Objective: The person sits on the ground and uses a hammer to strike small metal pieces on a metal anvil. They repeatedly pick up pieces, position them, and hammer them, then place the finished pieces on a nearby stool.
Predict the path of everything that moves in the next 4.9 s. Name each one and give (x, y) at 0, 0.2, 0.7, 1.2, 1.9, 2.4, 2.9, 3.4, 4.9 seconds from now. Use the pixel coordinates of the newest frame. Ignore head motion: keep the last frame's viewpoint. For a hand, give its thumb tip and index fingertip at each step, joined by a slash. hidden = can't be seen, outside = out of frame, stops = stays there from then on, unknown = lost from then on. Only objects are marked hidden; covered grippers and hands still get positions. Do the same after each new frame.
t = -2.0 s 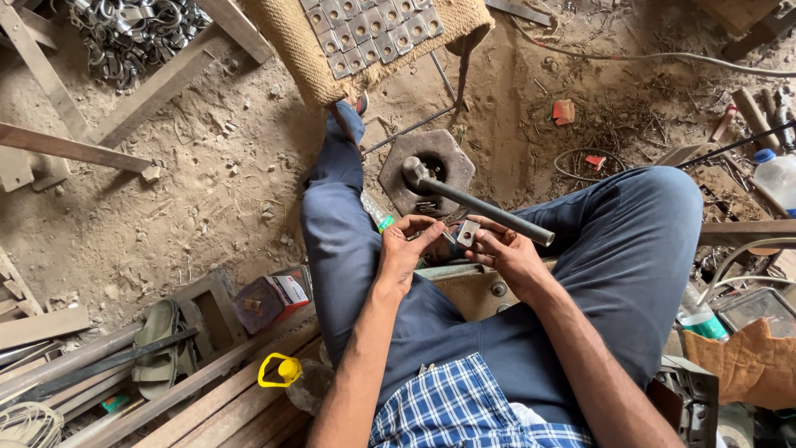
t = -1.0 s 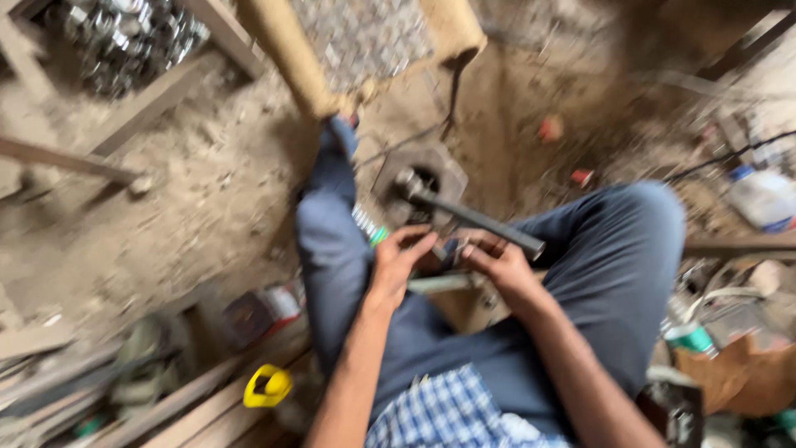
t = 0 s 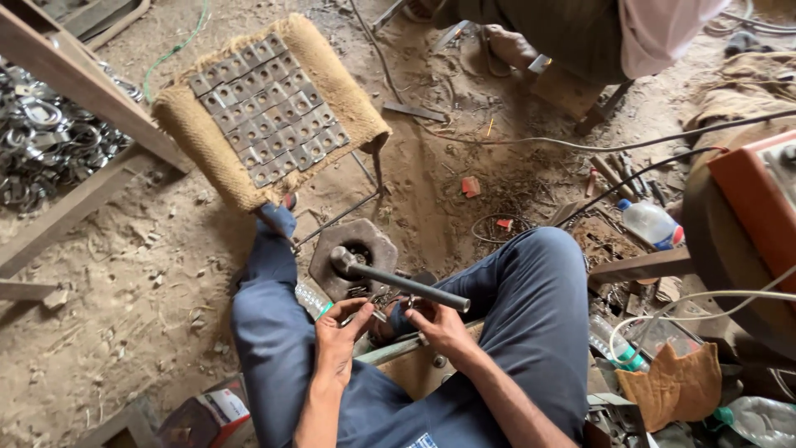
small square metal plate with hole: (409, 305) (398, 311) (401, 308) (398, 308) (397, 303) (401, 307) (400, 310) stops
left hand: (368, 309)/(366, 301) (366, 307)/(364, 299) (365, 305)/(358, 294) (374, 308)/(370, 297) (382, 316)/(380, 310) (378, 313)/(376, 306) (376, 313)/(374, 310) stops
right hand: (407, 311)/(410, 295) (398, 322)/(394, 302) (398, 324)/(394, 301) (399, 323)/(396, 303) (400, 319)/(400, 296) (398, 321)/(399, 301) (398, 324)/(396, 307) (398, 323)/(397, 300) (395, 325)/(397, 295)

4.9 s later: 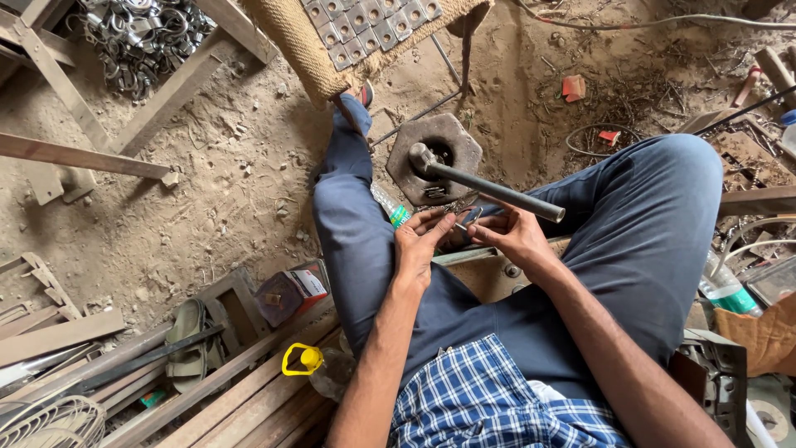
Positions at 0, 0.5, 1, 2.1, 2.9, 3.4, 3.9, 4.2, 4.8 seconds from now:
left hand: (451, 219)/(444, 211) (449, 221)/(422, 218) (450, 222)/(424, 218) stops
right hand: (475, 228)/(478, 199) (473, 227)/(492, 194) (474, 230)/(493, 189) (472, 231)/(496, 191) (472, 231)/(490, 194) (472, 231)/(492, 194) (474, 229)/(502, 170) (474, 229)/(498, 173) (474, 229)/(498, 175)

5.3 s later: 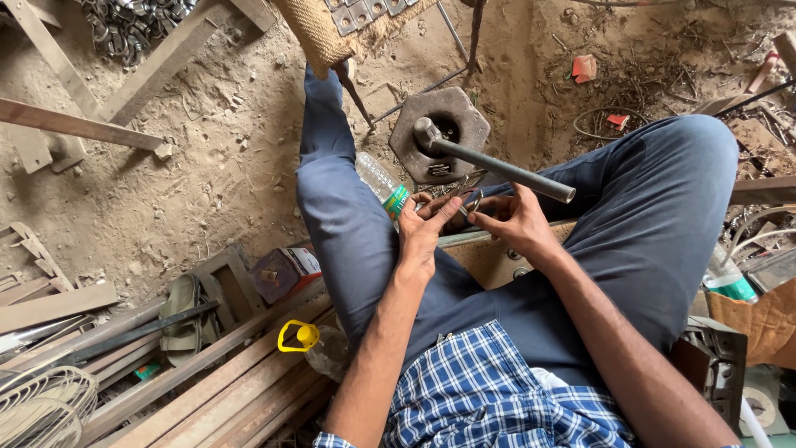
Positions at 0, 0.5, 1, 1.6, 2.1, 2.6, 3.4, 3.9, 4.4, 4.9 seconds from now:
small square metal plate with hole: (474, 203) (471, 213) (466, 214) (468, 214) (474, 208) (474, 208) (485, 220) (765, 324) (702, 358) (690, 348)
left hand: (456, 203)/(433, 196) (467, 213)/(446, 207) (469, 219)/(450, 207) (457, 205)/(450, 202) (457, 201)/(459, 200) (462, 205)/(465, 201) (448, 199)/(459, 207) (449, 201)/(460, 205) (450, 203)/(459, 206) (447, 212)/(455, 209)
right hand: (473, 218)/(492, 170) (468, 235)/(482, 166) (466, 240)/(456, 201) (468, 231)/(464, 193) (474, 217)/(469, 198) (472, 216)/(469, 200) (491, 228)/(502, 227) (760, 339)/(787, 335) (707, 362)/(727, 359) (756, 346)/(776, 361)

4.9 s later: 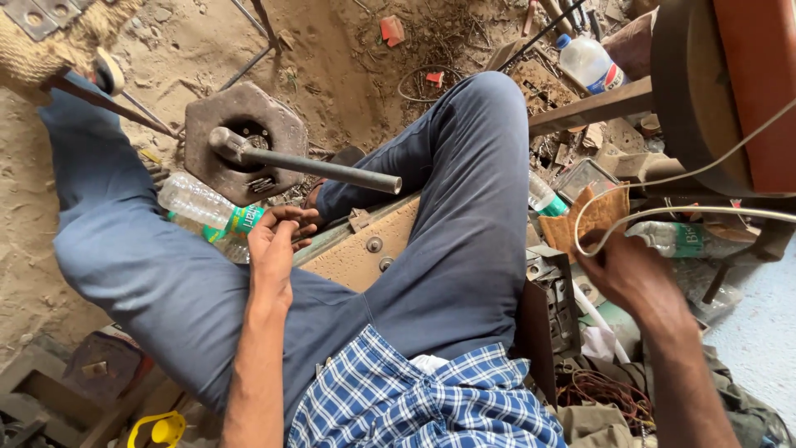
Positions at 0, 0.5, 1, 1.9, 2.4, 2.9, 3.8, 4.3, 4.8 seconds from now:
steel hammer with pipe handle: (298, 164) (298, 164) (275, 152) (292, 146) (292, 141) (291, 142) (333, 164) (327, 169) (324, 168)
left hand: (293, 219)/(300, 213) (302, 223)/(302, 217) (270, 193)/(258, 191) (270, 171)/(264, 164) (244, 173)/(251, 175) (241, 182)/(257, 173) stops
right hand: (575, 252)/(590, 256) (477, 267)/(478, 256) (300, 156)/(318, 140) (320, 168)/(328, 172) (321, 166)/(331, 172) (320, 167)/(327, 171) (356, 192)/(357, 217) (355, 194)/(352, 217) (353, 194)/(349, 217)

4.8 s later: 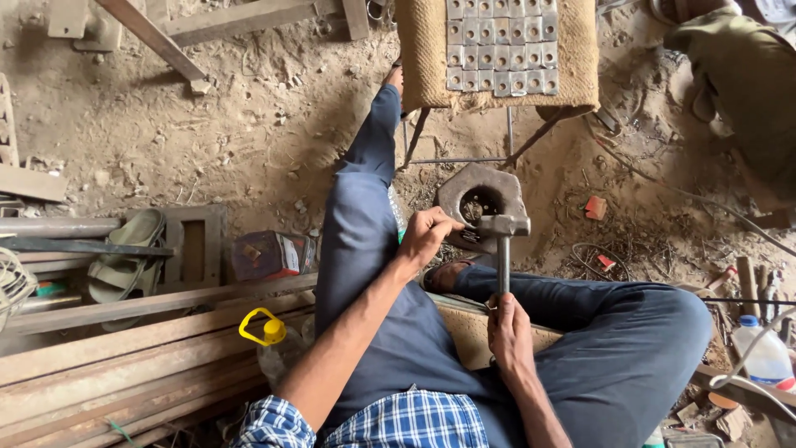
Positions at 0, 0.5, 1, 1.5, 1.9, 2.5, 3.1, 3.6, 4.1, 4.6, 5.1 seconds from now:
steel hammer with pipe handle: (504, 263) (516, 260) (524, 229) (474, 188) (505, 170) (468, 188) (482, 212) (482, 212) (520, 219) (511, 240) (510, 241)
small metal pin: (469, 228) (469, 230) (452, 217) (438, 207) (437, 205) (434, 209) (430, 215) (432, 214) hidden hidden hidden
left hand: (448, 224)/(460, 229) (448, 226)/(459, 231) (432, 207)/(440, 196) (425, 209)/(444, 195) (420, 205)/(437, 194) (412, 201)/(429, 195) (409, 199)/(428, 193) (409, 202)/(428, 194) (481, 243)/(475, 231) (476, 232)/(472, 232) (476, 237)/(471, 234)
right hand: (510, 295)/(490, 307) (518, 291)/(499, 305) (539, 251)/(540, 235) (503, 197)/(484, 185) (530, 179)/(519, 175) (494, 198)/(471, 185) (497, 213)/(472, 204) (502, 215)/(478, 206) (539, 246)/(530, 222) (521, 272)/(525, 241) (516, 271)/(520, 248)

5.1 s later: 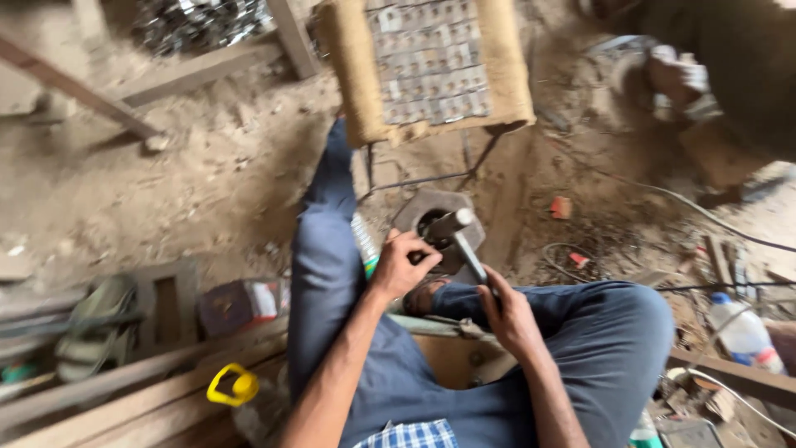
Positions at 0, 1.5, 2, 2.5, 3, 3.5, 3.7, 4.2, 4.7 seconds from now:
steel hammer with pipe handle: (470, 258) (463, 292) (465, 295) (462, 296) (468, 295) stops
left hand: (438, 257)/(433, 255) (418, 260)/(427, 257) (418, 258)/(427, 257) stops
right hand: (480, 286)/(481, 263) (463, 321)/(452, 331) stops

